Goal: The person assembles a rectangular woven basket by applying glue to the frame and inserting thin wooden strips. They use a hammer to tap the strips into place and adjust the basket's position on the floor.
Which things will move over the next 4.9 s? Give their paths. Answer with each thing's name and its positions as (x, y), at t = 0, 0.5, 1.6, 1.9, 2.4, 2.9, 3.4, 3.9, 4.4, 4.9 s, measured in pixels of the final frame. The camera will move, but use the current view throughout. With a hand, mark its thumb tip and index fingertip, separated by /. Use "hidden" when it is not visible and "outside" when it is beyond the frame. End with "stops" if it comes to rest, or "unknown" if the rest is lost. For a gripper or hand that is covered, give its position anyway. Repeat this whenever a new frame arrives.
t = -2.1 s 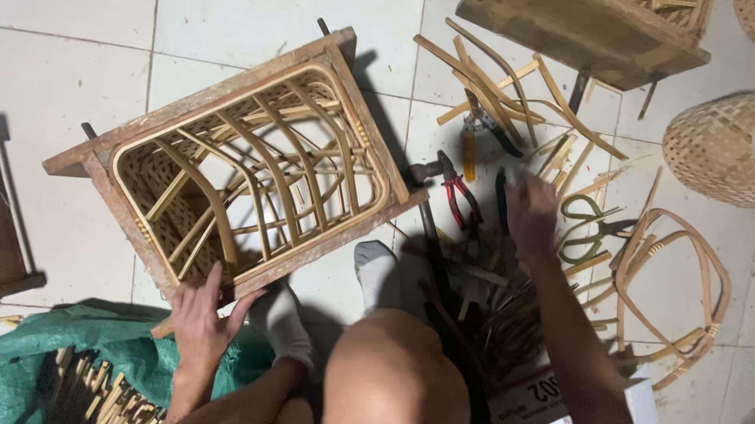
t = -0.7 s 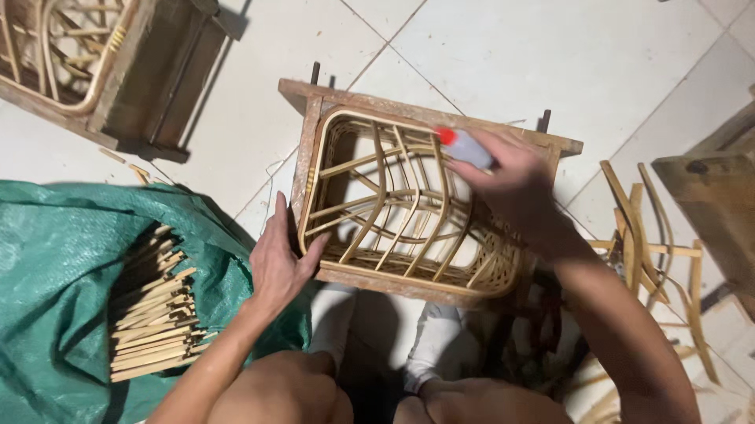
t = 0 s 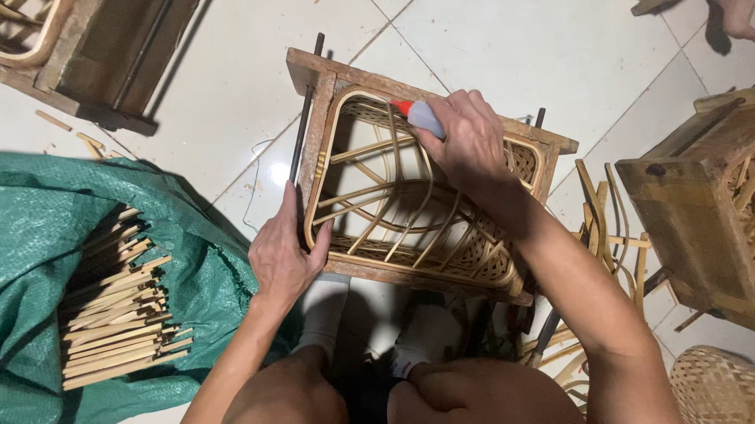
small glue bottle with red nozzle: (423, 117) (424, 112) (474, 134) (503, 141) (509, 154) (534, 157) (571, 168) (574, 174) (542, 237) (537, 232)
left hand: (329, 223)/(283, 181) (330, 223)/(286, 180) (329, 225)/(284, 183) (328, 225)/(285, 182) (331, 225)/(290, 182) (326, 223)/(281, 182) (326, 225)/(285, 185) (322, 233)/(279, 188) (324, 233)/(281, 199) (314, 235)/(275, 199)
right hand: (416, 130)/(429, 100) (425, 125)/(432, 100) (472, 148)/(486, 120) (499, 144)/(516, 130) (504, 158)/(518, 143) (531, 156)/(544, 143) (564, 171)/(581, 162) (574, 176)/(588, 168) (549, 236)/(533, 241) (543, 221)/(526, 234)

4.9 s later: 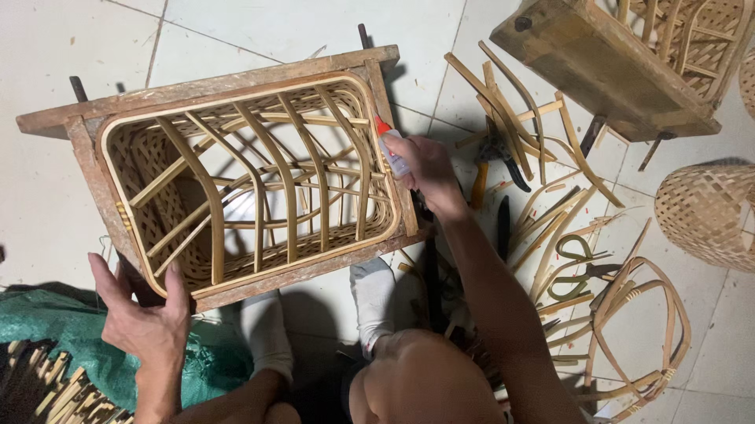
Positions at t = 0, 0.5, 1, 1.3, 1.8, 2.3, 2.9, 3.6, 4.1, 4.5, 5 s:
small glue bottle with red nozzle: (394, 151) (393, 178) (401, 208) (398, 207) (412, 233) (406, 246) (409, 248) (391, 250) (372, 253) (347, 253) (311, 257)
left hand: (174, 268)/(88, 260) (174, 266)/(90, 263) (171, 268)/(93, 264) (172, 265)/(88, 259) (167, 267)/(87, 260) (160, 270)/(83, 265) (154, 238)/(142, 230) (267, 266)/(275, 275) stops
right hand: (390, 138)/(389, 158) (387, 170)/(394, 190) (394, 208)/(413, 228) (393, 203)/(408, 226) (407, 234)/(416, 249) (402, 244)/(411, 262) (408, 260)/(411, 230) (391, 262)/(390, 236) (372, 263)/(369, 240) (349, 261)/(345, 242) (316, 264)/(306, 247)

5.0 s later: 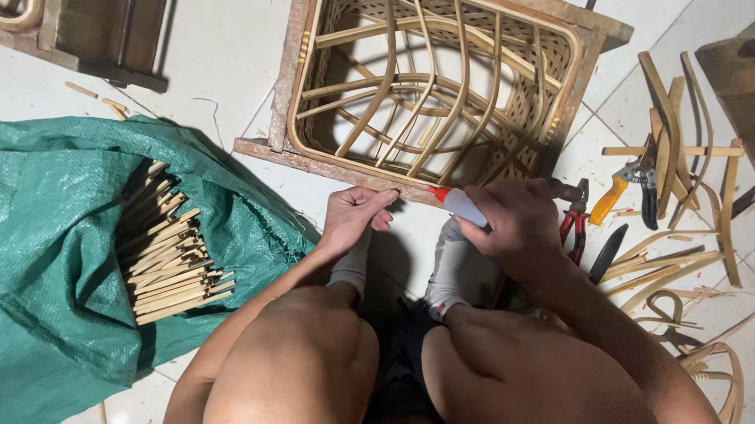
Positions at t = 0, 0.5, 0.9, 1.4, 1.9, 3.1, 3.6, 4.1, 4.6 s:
small glue bottle with red nozzle: (462, 206) (449, 205) (421, 193) (398, 187) (398, 185) (381, 171) (342, 75) (337, 65) (349, 44)
left hand: (389, 195)/(389, 204) (371, 191)/(375, 199) (362, 183)/(365, 191) (348, 179)/(352, 186) (346, 178)/(351, 186) (334, 170)/(342, 177) (322, 159)/(326, 181) (324, 162)/(327, 183) (324, 165)/(326, 185)
right hand: (462, 215)/(466, 195) (445, 214)/(452, 194) (420, 205)/(424, 182) (397, 198)/(399, 178) (393, 192)/(397, 176) (381, 188)/(385, 162) (361, 66)/(331, 49) (348, 62)/(331, 40) (363, 42)/(343, 22)

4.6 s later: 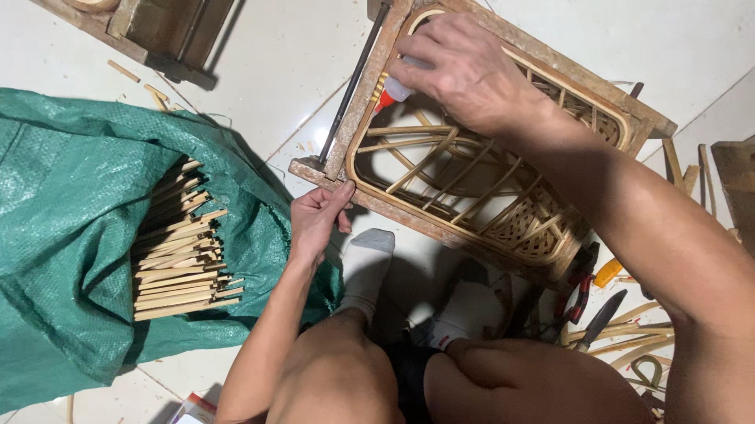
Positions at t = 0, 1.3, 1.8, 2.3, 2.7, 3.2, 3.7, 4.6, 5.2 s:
small glue bottle with red nozzle: (398, 86) (424, 31) (435, 1) outside (512, 36) (502, 24) outside (439, 2) (542, 61)
right hand: (411, 87)/(396, 66) (450, 10)/outside outside outside (508, 50)/(522, 19) (506, 43)/(515, 20) outside outside (536, 64)/(553, 44)

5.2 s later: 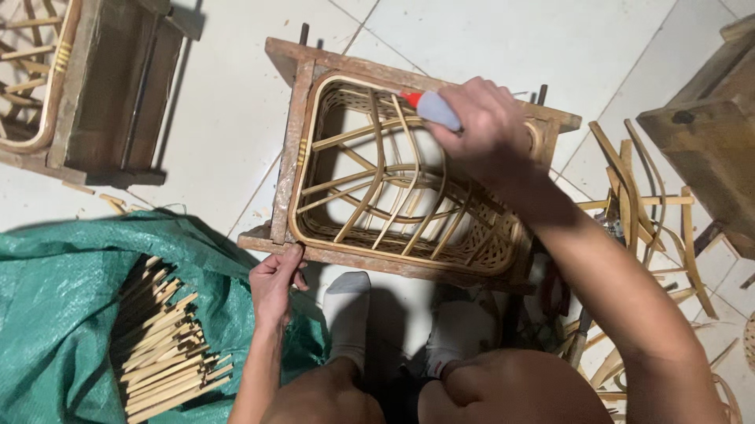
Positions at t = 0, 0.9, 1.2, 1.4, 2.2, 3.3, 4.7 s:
small glue bottle with red nozzle: (435, 110) (485, 111) (487, 114) (481, 115) (518, 123) (550, 152) (517, 208)
left hand: (296, 250)/(301, 262) (293, 247)/(297, 261) (283, 243)/(291, 261) (282, 243)/(290, 259) (362, 304)/(351, 308) (360, 295)/(348, 304) (359, 293)/(346, 302)
right hand: (431, 113)/(439, 94) (484, 123)/(494, 100) (486, 114)/(495, 101) (486, 122)/(493, 105) (520, 126)/(530, 113) (536, 154)/(558, 141) (518, 203)/(511, 217)

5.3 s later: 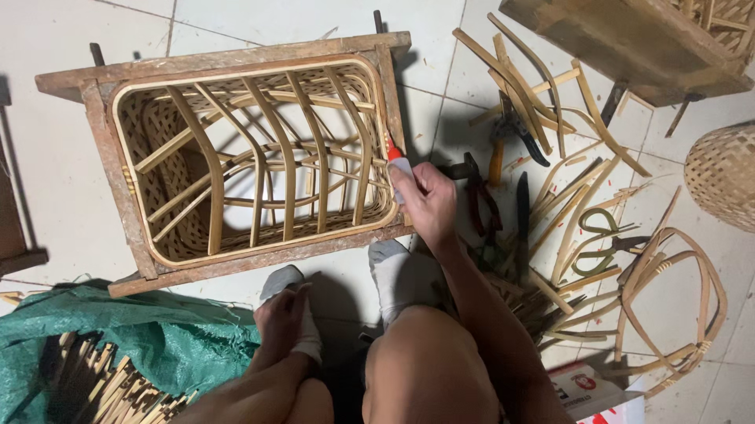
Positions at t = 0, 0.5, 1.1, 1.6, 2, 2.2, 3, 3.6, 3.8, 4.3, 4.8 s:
small glue bottle with red nozzle: (400, 173) (407, 208) (410, 220) (412, 248) (408, 256) (419, 243) (384, 242) (332, 244) (311, 247) (286, 246) (253, 249)
left hand: (307, 289)/(298, 304) (308, 289)/(301, 300) (310, 289)/(301, 300) (285, 273)/(291, 285) (281, 260)/(292, 270) (274, 249)/(287, 259) (269, 245)/(281, 256) (264, 247)/(275, 256) (262, 249)/(273, 256) (252, 248)/(263, 254) (234, 248)/(250, 252)
right hand: (396, 169)/(399, 182) (400, 201)/(405, 215) (406, 216)/(412, 231) (406, 243)/(413, 257) (403, 254)/(409, 260) (410, 257)/(420, 227) (382, 252)/(378, 229) (339, 254)/(328, 235) (316, 255)/(307, 236) (292, 256)/(283, 237) (259, 258)/(248, 240)

